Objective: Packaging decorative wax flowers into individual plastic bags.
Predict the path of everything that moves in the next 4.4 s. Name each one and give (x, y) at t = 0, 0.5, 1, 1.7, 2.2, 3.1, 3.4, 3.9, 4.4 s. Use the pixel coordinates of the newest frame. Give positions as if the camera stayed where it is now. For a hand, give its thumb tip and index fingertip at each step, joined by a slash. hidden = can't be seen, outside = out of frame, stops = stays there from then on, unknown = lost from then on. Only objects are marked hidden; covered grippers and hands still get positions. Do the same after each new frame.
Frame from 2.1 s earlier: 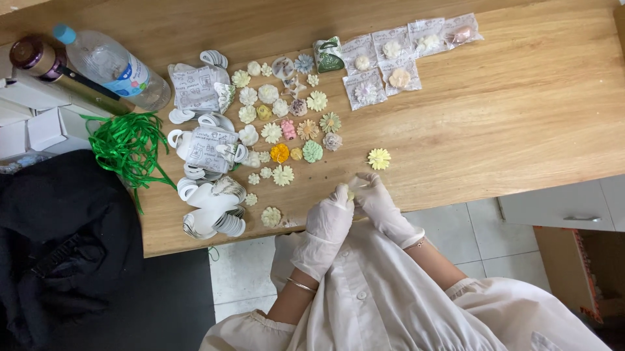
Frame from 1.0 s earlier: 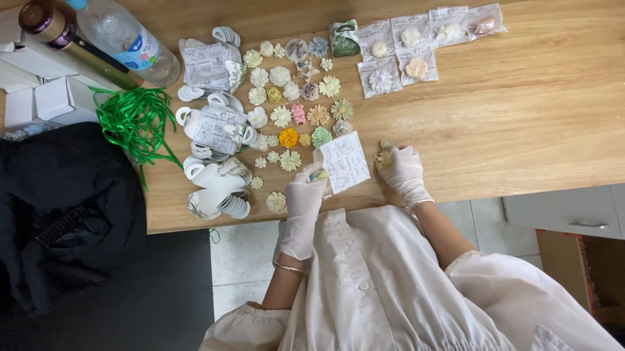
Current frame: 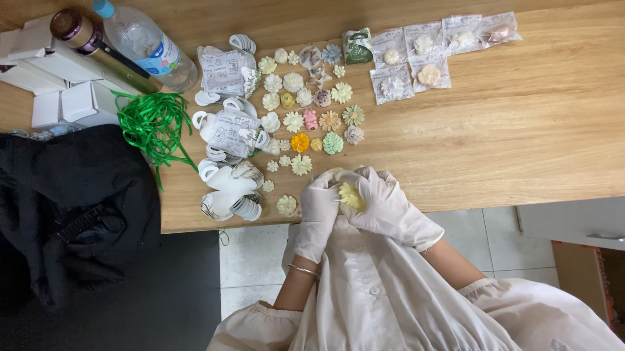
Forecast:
pale yellow wax flower: (351, 197) (351, 188) (359, 180) (357, 162) (372, 173) (339, 149) (338, 144) (335, 162) hidden
small printed plastic bag: (344, 181) (348, 183) (357, 177) (349, 162) (368, 167) (344, 143) (337, 131) (348, 156) (374, 169)
left hand: (341, 182)/(338, 173) (338, 181)/(338, 170) (352, 187)/(348, 169) (371, 180)/(365, 159) (383, 190)/(380, 174) (341, 157)/(332, 115) (334, 136)/(323, 120) (341, 163)/(337, 155) (378, 179)/(364, 145)
right hand: (345, 205)/(344, 177) (343, 200)/(346, 173) (353, 192)/(362, 169) (372, 177)/(383, 158) (380, 169)/(401, 153) (353, 126)/(347, 121) (356, 121)/(366, 91) (371, 152)/(375, 144) (381, 180)/(368, 176)

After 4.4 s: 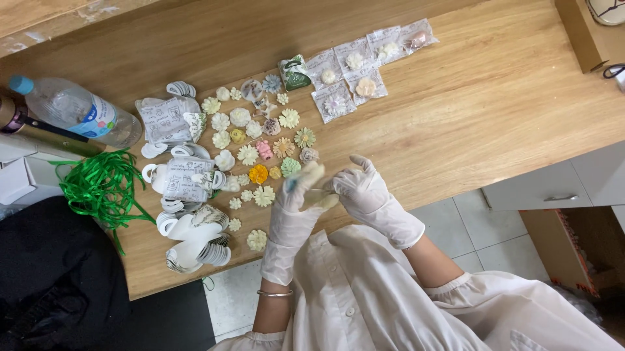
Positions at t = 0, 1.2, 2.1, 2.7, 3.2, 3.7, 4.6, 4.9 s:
pale yellow wax flower: hidden (433, 97) (410, 71) (368, 110) stops
small printed plastic bag: (327, 186) (429, 90) (407, 65) (369, 104) stops
small printed plastic bag: (188, 179) (188, 179) (188, 179) (188, 179) (196, 177) (190, 168) (147, 144) (215, 161)
left hand: (332, 196)/(311, 166) (341, 217)/(332, 200) (313, 232)/(294, 220) (292, 220)/(276, 210) (177, 161)/(167, 153) (179, 158)/(173, 150) (125, 154)/(119, 152) (207, 181)/(207, 181)
right hand: (342, 193)/(329, 192) (432, 106)/(432, 99) (416, 74)/(429, 76) (324, 221)/(317, 199) (330, 224)/(316, 207) (326, 219)/(315, 206) (321, 219)/(309, 205) (274, 189)/(275, 168)

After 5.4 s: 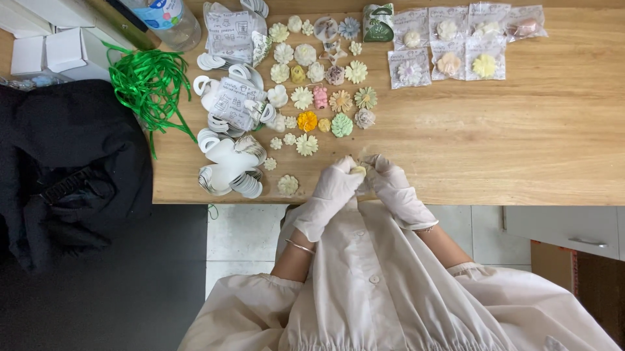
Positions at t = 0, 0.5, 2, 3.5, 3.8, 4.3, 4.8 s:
small printed plastic bag: (362, 167) (366, 166) (352, 175) (340, 175) stops
grey-lilac wax flower: (364, 118) (364, 118) (364, 118) (391, 77) (388, 80) (379, 93) (381, 96)
left hand: (361, 171)/(354, 173) (381, 184)/(373, 182) (357, 196)/(334, 152) (347, 194)/(319, 163) stops
right hand: (366, 169)/(361, 162) (370, 171)/(369, 159) (389, 128)/(393, 126) (417, 75)/(392, 64) (415, 79)/(393, 40) (389, 114)/(382, 70) (378, 115)/(385, 89)

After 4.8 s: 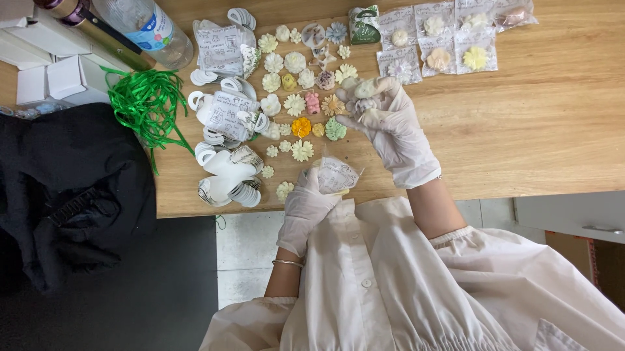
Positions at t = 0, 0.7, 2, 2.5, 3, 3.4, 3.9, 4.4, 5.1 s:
small printed plastic bag: (337, 175) (337, 176) (338, 181) (339, 180) (342, 182) (343, 181) (343, 181) (335, 173) (339, 154)
grey-lilac wax flower: (364, 102) (362, 95) (383, 97) (387, 90) (376, 93) (362, 91) (364, 93) (365, 93) (357, 131)
left hand: (342, 195)/(319, 169) (341, 197)/(318, 170) (344, 199)/(320, 171) (344, 200)/(321, 172) (345, 201)/(322, 172) (345, 201)/(323, 170) (345, 199)/(323, 171) (344, 192)/(313, 157) (348, 182)/(309, 125)
right hand: (362, 121)/(368, 95) (403, 73)/(357, 64) (403, 100)/(361, 68) (401, 88)/(372, 58) (400, 88)/(373, 70) (390, 84)/(359, 69) (381, 107)/(372, 55) (381, 108)/(364, 69) (369, 140)/(357, 123)

